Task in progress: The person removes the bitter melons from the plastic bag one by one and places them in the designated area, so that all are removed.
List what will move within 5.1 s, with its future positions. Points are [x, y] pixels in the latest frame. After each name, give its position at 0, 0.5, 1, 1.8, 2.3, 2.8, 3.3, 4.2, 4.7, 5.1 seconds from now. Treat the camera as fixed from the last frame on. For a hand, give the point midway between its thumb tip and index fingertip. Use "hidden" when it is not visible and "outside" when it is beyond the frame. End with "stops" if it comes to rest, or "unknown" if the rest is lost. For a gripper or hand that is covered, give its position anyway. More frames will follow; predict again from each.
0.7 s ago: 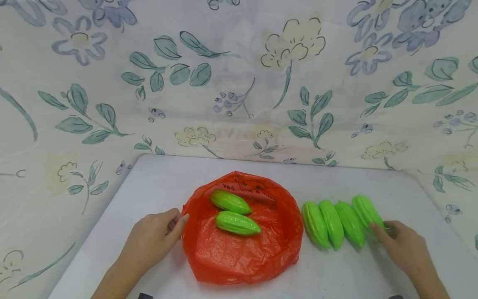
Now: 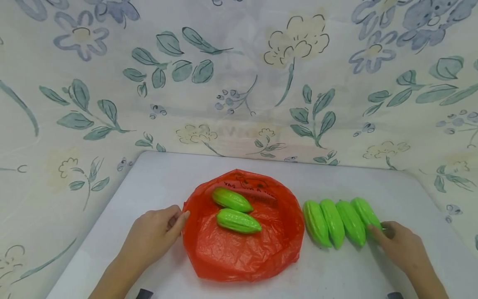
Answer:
green bitter melon: [238, 221] [238, 221] [238, 221] [238, 221] [238, 221] [238, 221] [238, 221] [240, 224] [256, 225] [288, 216]
right hand: [362, 223] [361, 221] [353, 212] [281, 215] [248, 222] [240, 225] [239, 226] [243, 228] [262, 233] [289, 229]

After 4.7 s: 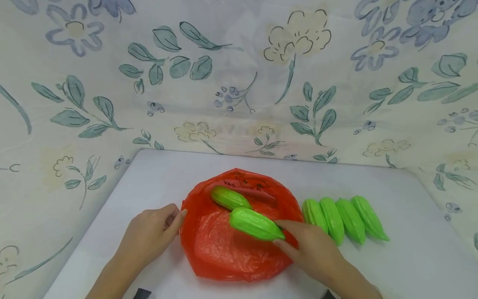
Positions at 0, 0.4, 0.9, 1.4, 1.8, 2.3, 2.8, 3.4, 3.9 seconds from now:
green bitter melon: [255, 224] [288, 215] [319, 215] [308, 220] [304, 222] [302, 223] [301, 222] [301, 221] [299, 216]
right hand: [261, 232] [288, 229] [315, 233] [302, 240] [296, 245] [293, 247] [293, 246] [291, 247] [289, 233]

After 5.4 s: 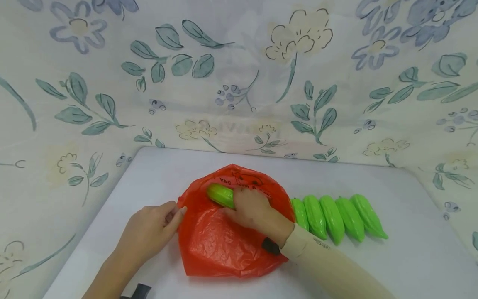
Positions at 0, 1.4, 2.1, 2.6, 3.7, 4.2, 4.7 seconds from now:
green bitter melon: [226, 196] [224, 202] [241, 215] [279, 226] [325, 250] [322, 255] [322, 256]
right hand: [218, 203] [223, 211] [242, 219] [281, 229] [323, 250] [323, 255] [323, 255]

